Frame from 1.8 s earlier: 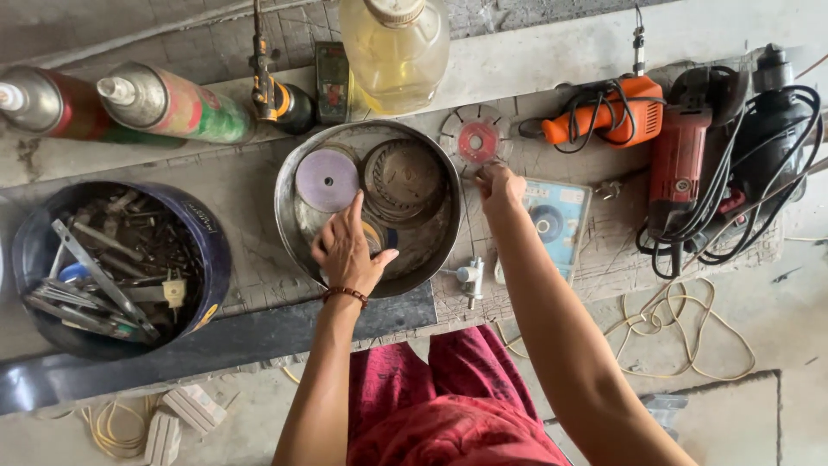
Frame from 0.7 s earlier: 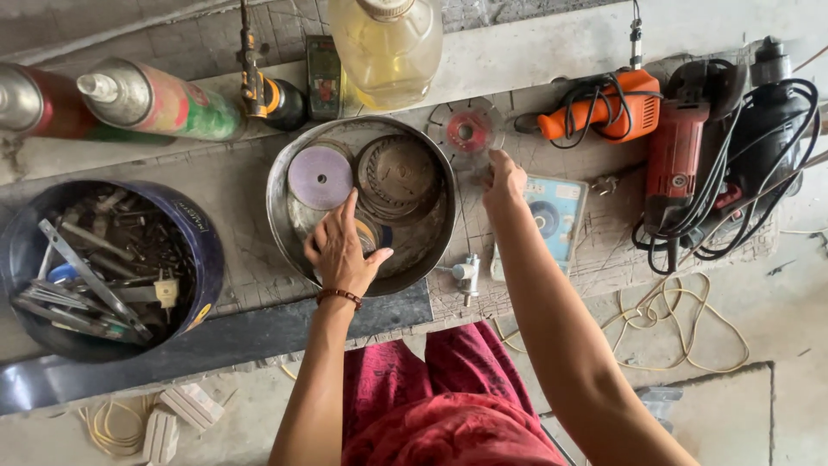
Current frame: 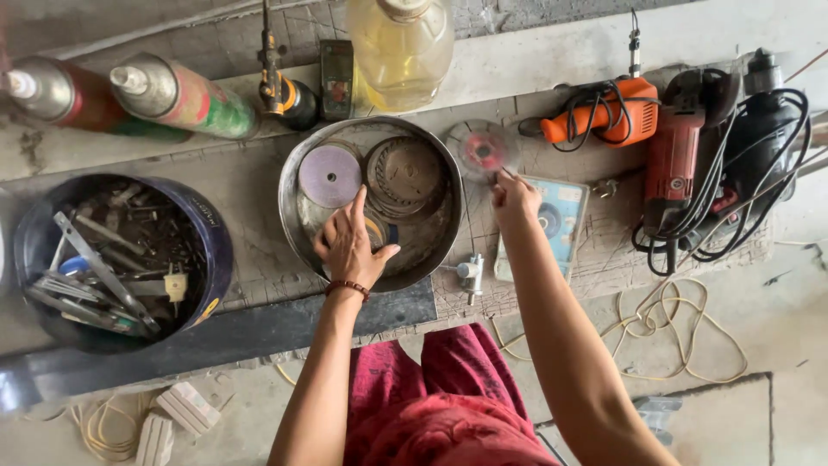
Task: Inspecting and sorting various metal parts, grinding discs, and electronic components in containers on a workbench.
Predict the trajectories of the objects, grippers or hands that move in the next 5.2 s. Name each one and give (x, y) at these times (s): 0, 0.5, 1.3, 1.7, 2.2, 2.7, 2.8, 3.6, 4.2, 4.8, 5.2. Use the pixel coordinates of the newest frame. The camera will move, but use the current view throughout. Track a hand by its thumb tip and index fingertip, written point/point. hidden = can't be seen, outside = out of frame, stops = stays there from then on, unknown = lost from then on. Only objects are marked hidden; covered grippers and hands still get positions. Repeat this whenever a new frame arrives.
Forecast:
segmented cutting disc with red center: (483, 151) (448, 205) (407, 188) stops
small metal valve fitting: (471, 273) (471, 273) (471, 273) (479, 274) (483, 271) (428, 248) (419, 255) (398, 258) (409, 254) stops
stack of worn grey and orange grinding wheels: (369, 236) (369, 236) (369, 236) (375, 248) (367, 248) (362, 248) (361, 250) (349, 254) stops
left hand: (398, 251)/(360, 190) (400, 249)/(343, 190) (394, 258)/(338, 197) (399, 252)/(345, 197) (369, 262)/(365, 219) (370, 287)/(371, 228) (369, 287)/(371, 230) (376, 286)/(367, 223) (422, 276)/(395, 206) (474, 272)/(485, 219) (473, 270)/(485, 218)
right hand: (501, 172)/(506, 176) (479, 233)/(478, 231) (477, 261)/(480, 245) (463, 293)/(493, 277) (476, 280)/(472, 284) (429, 267)/(439, 257) (419, 260)/(433, 251) (401, 262)/(404, 246) (482, 268)/(490, 255) (535, 251)/(589, 243) (528, 253)/(567, 251)

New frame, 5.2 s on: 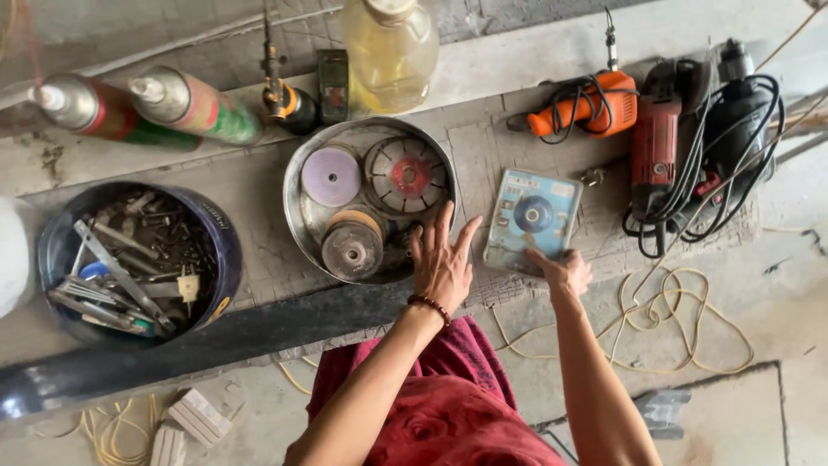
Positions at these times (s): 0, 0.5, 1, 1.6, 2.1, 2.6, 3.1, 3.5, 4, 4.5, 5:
blue blister-packed disc: (532, 221) (535, 223) (492, 253) (284, 194) (288, 207) (292, 200) (296, 201) (296, 194) (304, 199) (305, 203) (335, 213)
round metal tin of grinding discs: (370, 201) (370, 201) (370, 201) (370, 201) (370, 201) (370, 201) (370, 201) (370, 201) (370, 201) (370, 201) (392, 206)
stack of worn grey and orange grinding wheels: (352, 250) (352, 250) (352, 250) (352, 250) (352, 250) (352, 250) (367, 225) (367, 221) (364, 215) (370, 212) (378, 227)
left hand: (467, 267)/(475, 214) (465, 282)/(477, 226) (438, 288)/(449, 267) (269, 235)/(263, 230) (281, 243)/(267, 244) (314, 235)/(289, 230) (317, 235)/(273, 215) (317, 227)/(290, 184) (329, 234)/(309, 199) (334, 242)/(304, 202) (319, 239)/(308, 223)
right hand: (523, 257)/(562, 254) (559, 248)/(562, 245) (550, 270)/(538, 268) (432, 256)/(424, 238) (445, 263)/(438, 248) (409, 255)/(412, 241) (348, 240)/(344, 210) (350, 237)/(345, 213) (353, 242)/(340, 210) (355, 232)/(343, 200) (421, 231)/(425, 219)

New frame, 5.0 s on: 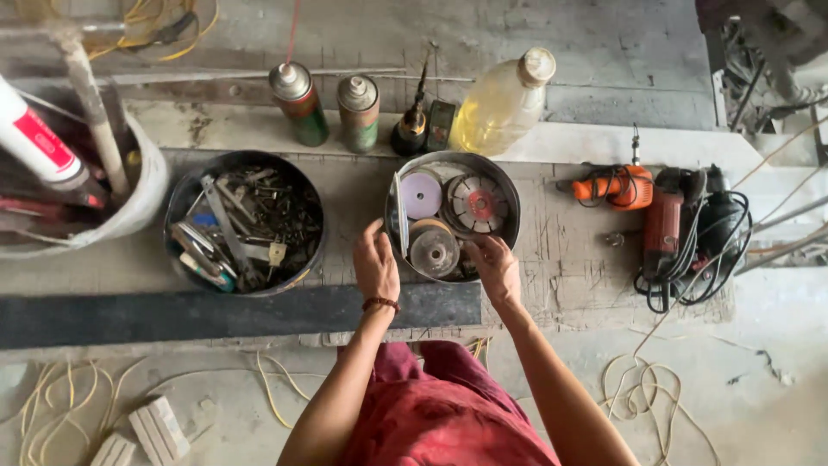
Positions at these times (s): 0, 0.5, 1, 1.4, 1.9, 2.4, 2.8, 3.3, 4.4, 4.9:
blue blister-packed disc: (401, 215) (387, 206) (382, 205) (356, 204) (297, 199) (276, 202) (276, 202) hidden hidden hidden
round metal tin of grinding discs: (453, 216) (467, 207) (444, 203) (413, 205) (365, 199) (349, 203) (349, 203) hidden hidden hidden
left hand: (383, 233)/(375, 219) (386, 249)/(372, 245) (392, 250)/(382, 252) (365, 250)/(347, 241) (310, 249)/(293, 240) (271, 323)/(231, 316) outside outside outside outside
right hand: (466, 246)/(470, 238) (477, 228)/(489, 213) (499, 222)/(505, 202) (479, 232)/(485, 197) (425, 223)/(434, 194) (326, 278)/(311, 238) (235, 419)/(203, 401) outside outside outside

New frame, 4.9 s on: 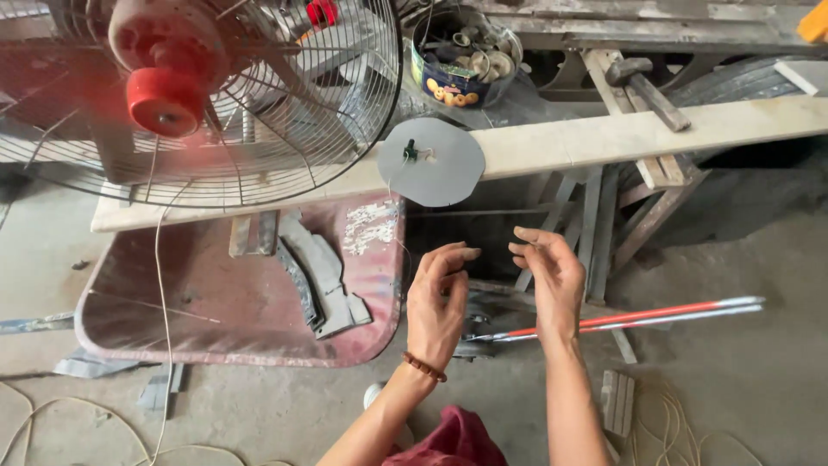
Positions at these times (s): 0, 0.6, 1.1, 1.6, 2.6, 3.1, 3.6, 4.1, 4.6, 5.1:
dented cookie tin of scrap parts: (466, 62) (466, 62) (466, 62) (476, 58) (504, 94) (531, 85) (579, 91) (547, 108) (369, 263) (314, 462)
green circuit board with cable: (453, 73) (453, 73) (453, 73) (453, 73) (483, 98) (509, 94) (550, 104) (525, 131) (383, 310) outside
left hand: (459, 274)/(469, 251) (536, 192)/(540, 167) (505, 136)/(495, 111) (449, 141)/(419, 131) (462, 133)/(428, 135) (487, 136)/(453, 125) (527, 144)/(494, 126) (502, 157)/(466, 141) (376, 322)/(338, 337) outside
right hand: (529, 245)/(523, 234) (577, 169)/(573, 161) (547, 144)/(550, 131) (504, 129)/(518, 134) (519, 166)/(503, 172) (557, 165)/(540, 172) (595, 187)/(575, 192) (567, 195)/(546, 201) (433, 285)/(422, 298) (371, 394)/(367, 412)

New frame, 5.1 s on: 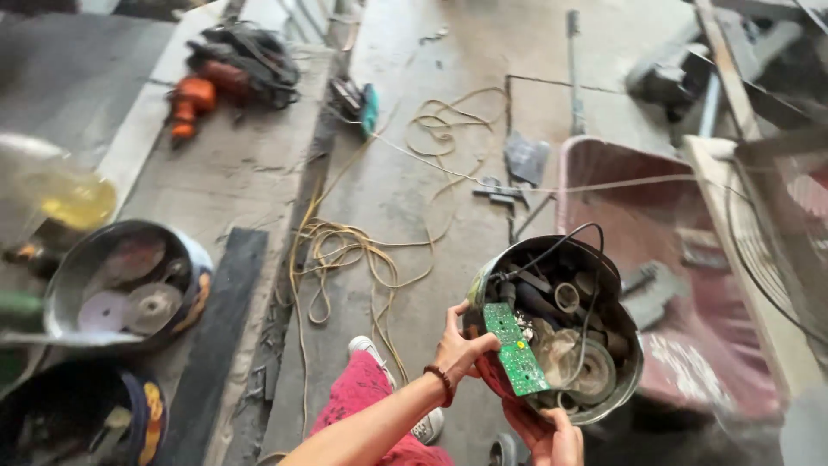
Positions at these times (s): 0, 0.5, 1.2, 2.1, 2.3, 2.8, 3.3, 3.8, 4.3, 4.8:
dented cookie tin of scrap parts: (554, 330) (410, 220) (230, 104) (234, 79) (217, 72) (192, 67) (192, 67) (192, 67) (162, 86) (143, 71)
green circuit board with cable: (514, 348) (361, 249) (219, 127) (210, 102) stops
left hand: (495, 341)/(464, 303) (366, 250)/(340, 235) (230, 151)/(214, 173) (202, 148)/(168, 165) (189, 171)/(158, 189) (120, 240)/(75, 260) (129, 267)/(85, 277) (144, 167)/(105, 159) (150, 151)/(127, 139) (137, 138)/(134, 141)
right hand: (546, 411)/(527, 396) (454, 290)/(437, 290) (300, 133)/(297, 146) (287, 105)/(285, 108) (263, 94)/(276, 70) (192, 165)/(169, 119) (199, 199)/(170, 152) (234, 137)/(227, 104) (241, 75)/(241, 58) (219, 60)/(214, 32)

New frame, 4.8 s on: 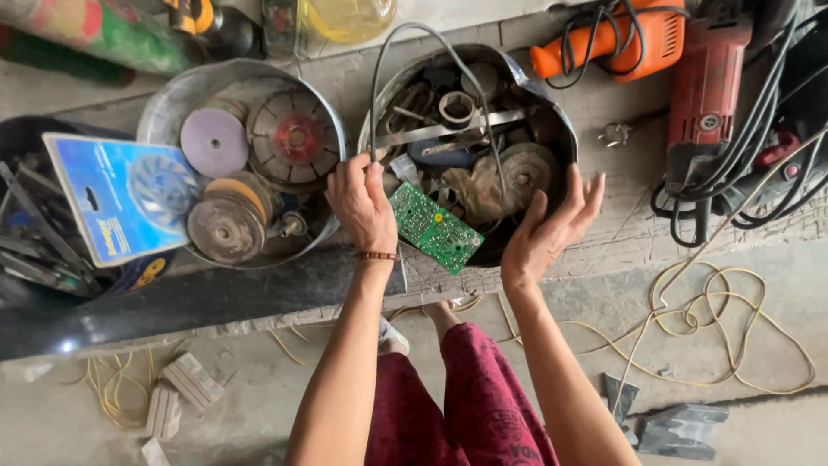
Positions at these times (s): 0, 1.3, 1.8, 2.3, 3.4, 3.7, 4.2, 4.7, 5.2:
dented cookie tin of scrap parts: (466, 155) (450, 192) stops
green circuit board with cable: (433, 228) (426, 228) (431, 229) (443, 239) (372, 267) (344, 283) (346, 300) stops
left hand: (380, 161)/(375, 156) (401, 172)/(395, 159) (405, 165)/(398, 151) (400, 155)/(404, 139) (359, 257)/(317, 215) (337, 260)/(321, 226) (342, 279)/(326, 243) stops
right hand: (545, 193)/(582, 172) (433, 258)/(461, 205) (446, 258)/(464, 208) (466, 268)/(467, 221) (390, 311)/(411, 243) (368, 317)/(383, 251) (484, 151)/(501, 133) (436, 106)/(434, 44) (411, 67)/(411, 61)

